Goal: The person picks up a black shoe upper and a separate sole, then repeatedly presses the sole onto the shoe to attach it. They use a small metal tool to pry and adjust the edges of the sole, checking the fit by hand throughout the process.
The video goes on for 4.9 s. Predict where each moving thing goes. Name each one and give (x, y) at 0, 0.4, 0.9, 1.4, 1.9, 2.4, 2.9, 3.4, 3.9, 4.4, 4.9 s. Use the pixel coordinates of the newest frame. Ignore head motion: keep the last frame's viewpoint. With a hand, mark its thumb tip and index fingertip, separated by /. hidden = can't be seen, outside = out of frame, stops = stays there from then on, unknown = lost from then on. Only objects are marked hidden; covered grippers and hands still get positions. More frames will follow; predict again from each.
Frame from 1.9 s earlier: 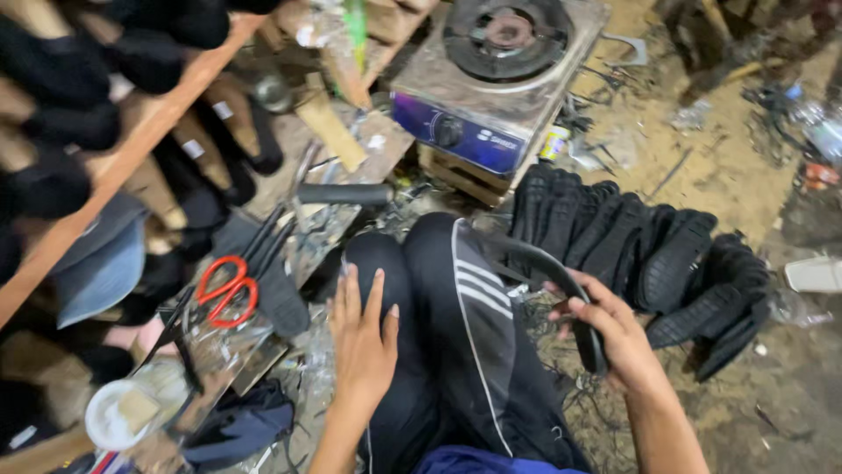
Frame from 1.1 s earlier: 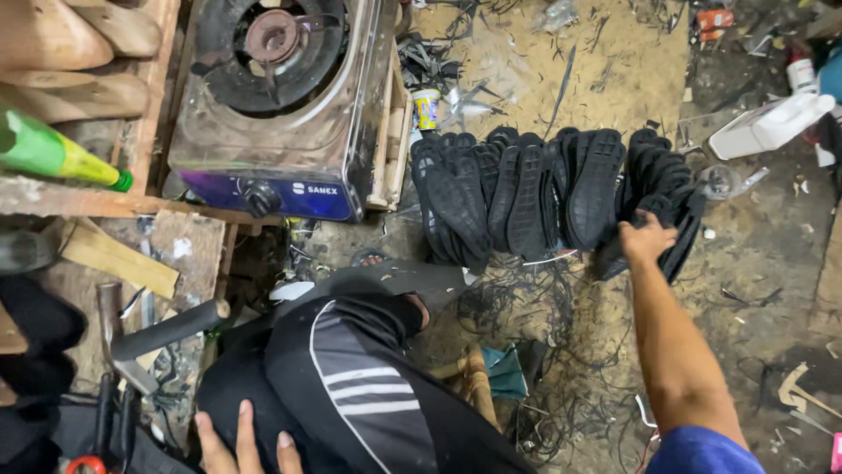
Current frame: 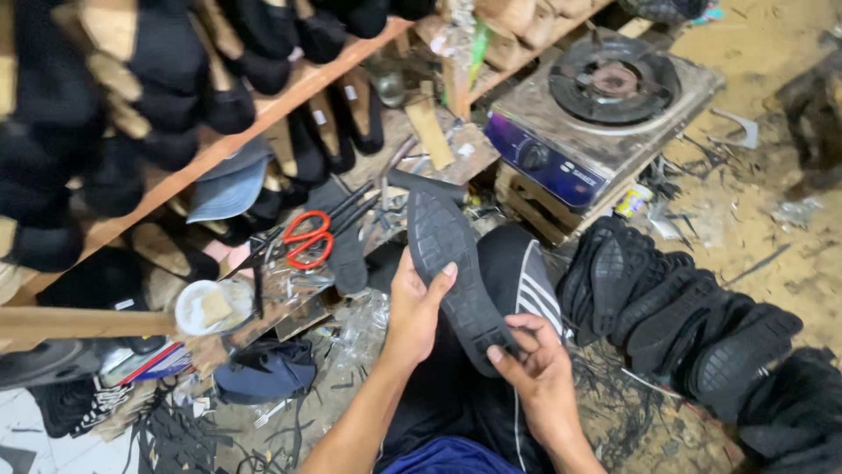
black rubber sole: (457, 276) (412, 277) (383, 295) (378, 314) (405, 319) (411, 313) (408, 315) (406, 314) (423, 305) (418, 304) (406, 314)
blue-grey baseball cap: (230, 182) (230, 182) (230, 182) (230, 182) (230, 182) (226, 201) (268, 209) (267, 208) (229, 288) hidden hidden
left hand: (456, 265)/(443, 233) (405, 255)/(405, 228) (338, 251)/(384, 237) (337, 262)/(379, 248) (236, 240)/(219, 232) (213, 281)/(207, 265) (273, 219)/(225, 243) (263, 202)/(208, 213) (207, 300)/(181, 269) unknown
right hand: (490, 349)/(504, 311) (458, 360)/(456, 321) (446, 368)/(443, 332) (444, 374)/(439, 342) (444, 370)/(439, 346) (449, 359)/(446, 337) (449, 356)/(444, 336) (447, 356)/(441, 333) (461, 363)/(470, 320) (456, 363)/(469, 315) (455, 353)/(454, 301)

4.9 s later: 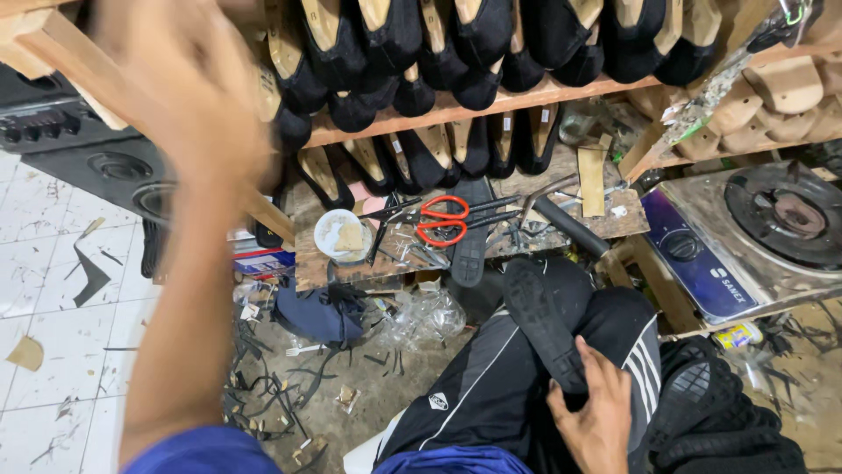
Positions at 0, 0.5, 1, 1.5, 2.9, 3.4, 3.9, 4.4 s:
black rubber sole: (545, 325) (533, 311) (563, 352) (578, 356) (560, 317) (559, 325) (557, 324) (509, 281)
black shoe upper on wooden last: (324, 179) (327, 180) (324, 197) (535, 359) (543, 323) (544, 328) (542, 328) (506, 288)
left hand: (209, 11)/outside (340, 164)/(337, 184) (307, 193)/(326, 184) (523, 384)/(520, 337) (550, 268)/(569, 243) (568, 284)/(573, 259) (564, 279)/(572, 259) (473, 211)/(469, 197)
right hand: (554, 383)/(579, 338) (537, 372)/(570, 336) (552, 378)/(555, 336) (547, 376)/(576, 332) (574, 350)/(577, 343) (572, 354)/(573, 345) (569, 348)/(572, 340) (513, 351)/(561, 319)

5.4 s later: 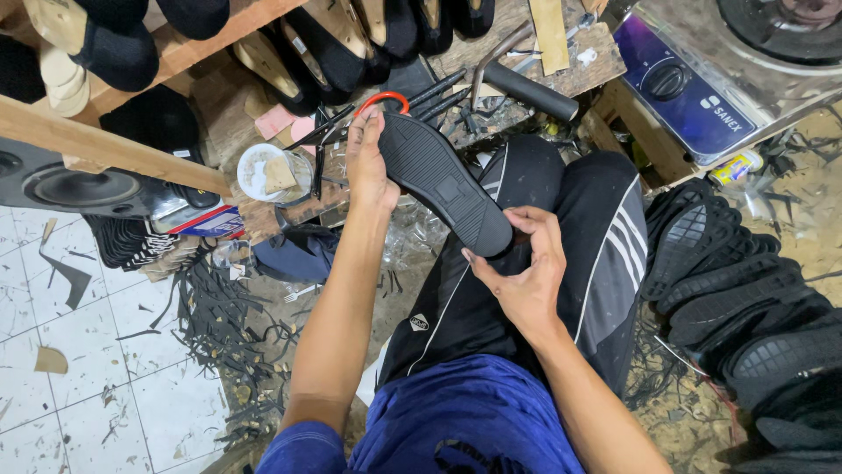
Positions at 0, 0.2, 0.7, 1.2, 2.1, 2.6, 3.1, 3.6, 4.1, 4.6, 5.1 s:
black rubber sole: (441, 182) (442, 182) (447, 194) (477, 314) (506, 254) (536, 249) (535, 269) (583, 220) (488, 254) (458, 201) (535, 198)
black shoe upper on wooden last: (441, 191) (442, 191) (458, 190) (503, 253) (505, 252) (546, 205) (554, 226) (573, 273) (506, 236) (463, 206) (446, 199)
left hand: (376, 116)/(376, 110) (374, 115)/(375, 108) (383, 119)/(383, 103) (409, 306)/(428, 246) (509, 221)/(501, 156) (428, 228)/(437, 169) (412, 245)/(423, 191) (401, 265)/(431, 261) (454, 246)/(451, 179) (439, 128)/(435, 105) (377, 117)/(415, 107)
right hand: (470, 251)/(508, 217) (471, 254)/(510, 219) (483, 273)/(509, 217) (542, 266)/(601, 190) (509, 341)/(503, 268) (620, 238)/(714, 160) (646, 224)/(750, 286) (679, 318)/(715, 329) (531, 316)/(552, 215) (451, 288)/(536, 195) (567, 224)/(546, 153)

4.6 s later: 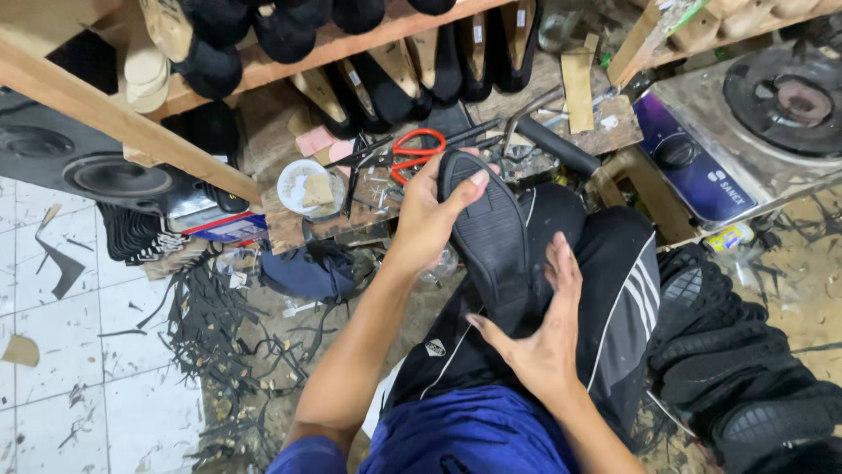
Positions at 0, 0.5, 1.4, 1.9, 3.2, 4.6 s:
black rubber sole: (491, 241) (563, 248) (526, 236) (506, 268) (506, 276) (449, 241)
black shoe upper on wooden last: (495, 246) (475, 237) (484, 244) (507, 278) (507, 286) (452, 250)
left hand: (482, 174)/(478, 153) (423, 156)/(456, 151) (454, 173)/(483, 157) (506, 230)/(500, 197) (497, 235)/(499, 213) (389, 185)/(386, 177)
right hand: (473, 322)/(566, 245) (593, 275)/(574, 208) (517, 310)/(543, 260) (491, 315)/(552, 264) (491, 319)/(549, 269) (472, 311)/(553, 261)

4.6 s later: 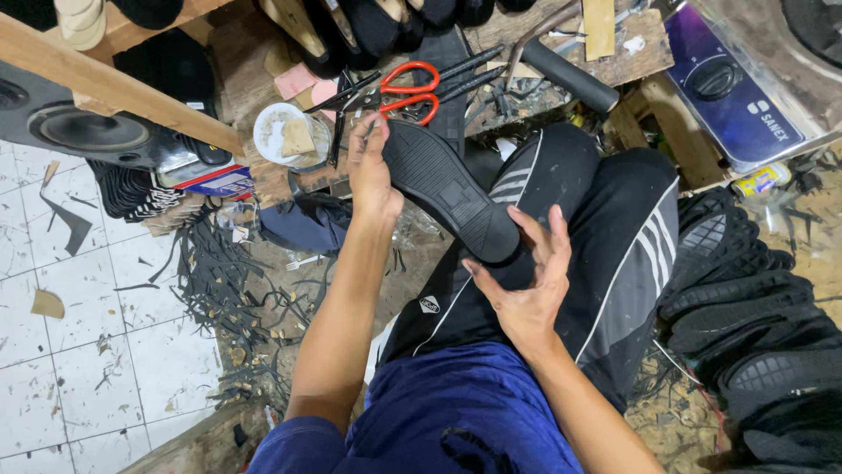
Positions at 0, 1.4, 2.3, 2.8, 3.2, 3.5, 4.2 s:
black rubber sole: (445, 187) (454, 199) (574, 262) (575, 252) (577, 244) (574, 251) (580, 241)
black shoe upper on wooden last: (447, 198) (452, 209) (569, 269) (573, 259) (575, 250) (572, 258) (577, 248)
left hand: (380, 126)/(376, 117) (383, 123)/(378, 110) (604, 212)/(616, 158) (609, 182)/(619, 171) (621, 176)/(612, 158) (625, 184)/(624, 173) (556, 269)/(598, 202)
right hand: (468, 263)/(557, 206) (486, 271)/(503, 248) (546, 332)/(585, 267) (548, 323)/(592, 247) (548, 309)/(602, 220) stops

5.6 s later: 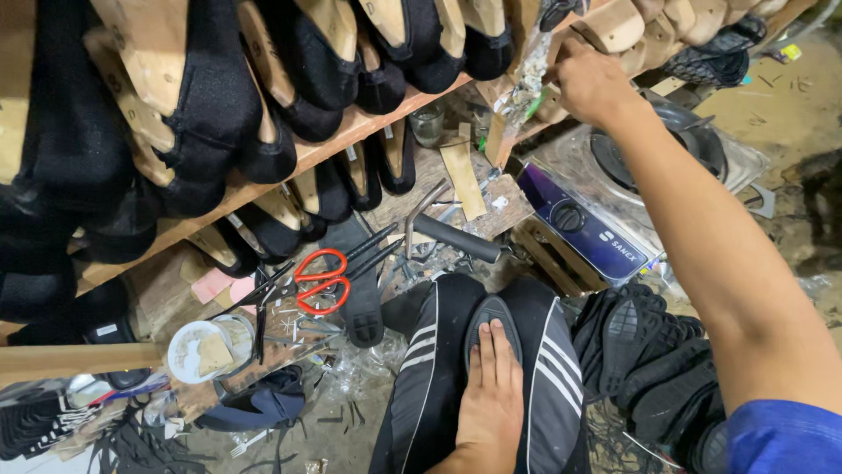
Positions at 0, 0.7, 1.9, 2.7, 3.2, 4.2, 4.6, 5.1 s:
black rubber sole: (493, 349) (497, 349) (497, 349) (497, 348) (497, 347) (506, 357) (542, 330) (552, 322)
black shoe upper on wooden last: (493, 355) (498, 356) (498, 356) (497, 355) (497, 354) (496, 370) (530, 341) (540, 333)
small thin metal tool: hidden hidden hidden hidden hidden (508, 331) (478, 434) (475, 433)
left hand: (513, 384)/(503, 341) (518, 379)/(509, 340) (515, 381)/(507, 338) (515, 380)/(508, 337) (517, 378)/(508, 338) (493, 418)/(539, 340) (594, 436)/(591, 368) (622, 440)/(620, 396)
right hand: (565, 87)/(556, 81) (556, 104)/(562, 89) (538, 114)/(555, 92) (544, 106)/(556, 90) (542, 106)/(553, 83) (525, 318)/(511, 313) (488, 424)/(481, 414) (481, 431)/(479, 419)

